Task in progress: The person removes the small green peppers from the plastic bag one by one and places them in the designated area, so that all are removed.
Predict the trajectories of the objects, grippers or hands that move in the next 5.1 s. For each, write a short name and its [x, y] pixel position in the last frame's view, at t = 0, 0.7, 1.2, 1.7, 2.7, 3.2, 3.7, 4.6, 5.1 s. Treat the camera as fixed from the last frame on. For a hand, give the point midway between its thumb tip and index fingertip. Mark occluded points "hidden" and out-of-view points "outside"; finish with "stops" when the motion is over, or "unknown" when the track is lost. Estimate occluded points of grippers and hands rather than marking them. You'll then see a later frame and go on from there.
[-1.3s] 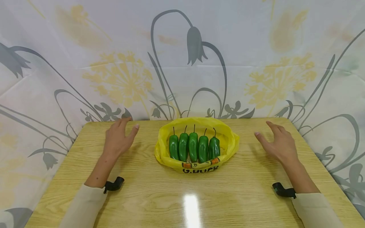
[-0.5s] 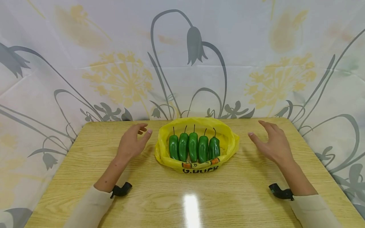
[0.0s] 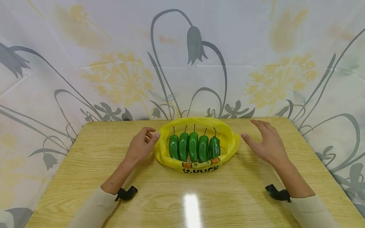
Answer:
small green pepper: [214, 148] [214, 148] [214, 148] [214, 148] [216, 146] [216, 146] [216, 146] [215, 143] [219, 138]
left hand: [159, 132] [163, 138] [164, 140] [166, 140] stops
right hand: [248, 127] [234, 129] [224, 132] [217, 138] [217, 142] [216, 144] [215, 142] [214, 136] [218, 130]

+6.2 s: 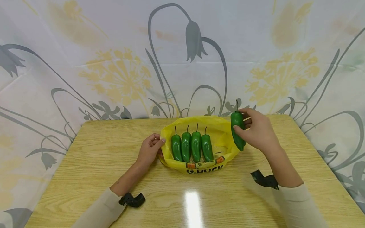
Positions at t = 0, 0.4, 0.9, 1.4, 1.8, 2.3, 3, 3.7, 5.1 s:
small green pepper: [238, 130] [245, 129] [251, 129] [254, 132] [254, 135] [253, 136] stops
right hand: [237, 120] [244, 118] [250, 118] [253, 122] [252, 125] [251, 127] [250, 127] [250, 123] [237, 122]

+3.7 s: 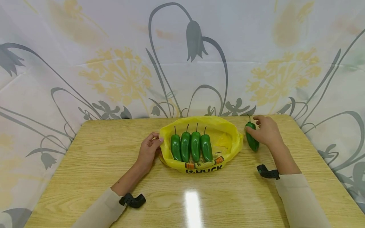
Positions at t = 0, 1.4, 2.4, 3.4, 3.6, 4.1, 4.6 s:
right hand: [251, 123] [237, 122] [226, 128] [211, 138] [209, 140] stops

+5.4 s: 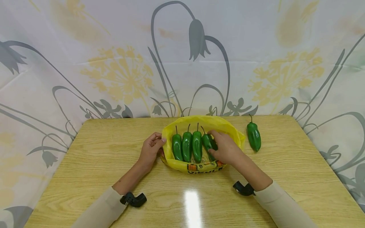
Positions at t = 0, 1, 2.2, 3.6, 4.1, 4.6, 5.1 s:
small green pepper: [209, 146] [210, 141] [231, 130] [256, 127] [263, 129] [266, 132] [267, 134]
right hand: [209, 141] [210, 136] [231, 121] [257, 119] [265, 121] [268, 124] [268, 127]

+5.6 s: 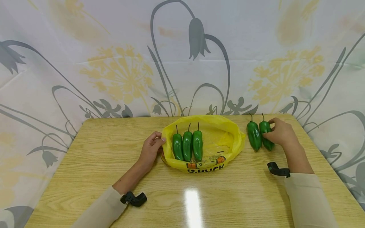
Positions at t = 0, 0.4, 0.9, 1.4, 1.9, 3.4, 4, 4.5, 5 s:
right hand: [268, 128] [267, 128] [268, 125] [264, 119] [255, 117] [227, 126] [216, 131] [209, 134] [204, 136]

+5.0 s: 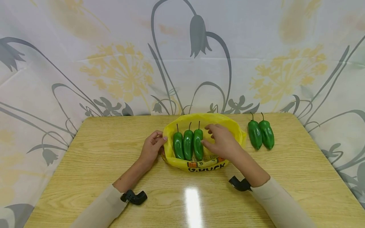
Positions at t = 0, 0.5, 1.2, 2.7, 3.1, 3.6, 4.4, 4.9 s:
small green pepper: [198, 144] [199, 144] [199, 144] [204, 141] [207, 138] [217, 132] [231, 124] [249, 122]
right hand: [205, 135] [200, 133] [199, 137] [203, 133] [206, 129] [217, 123] [231, 114] [248, 111]

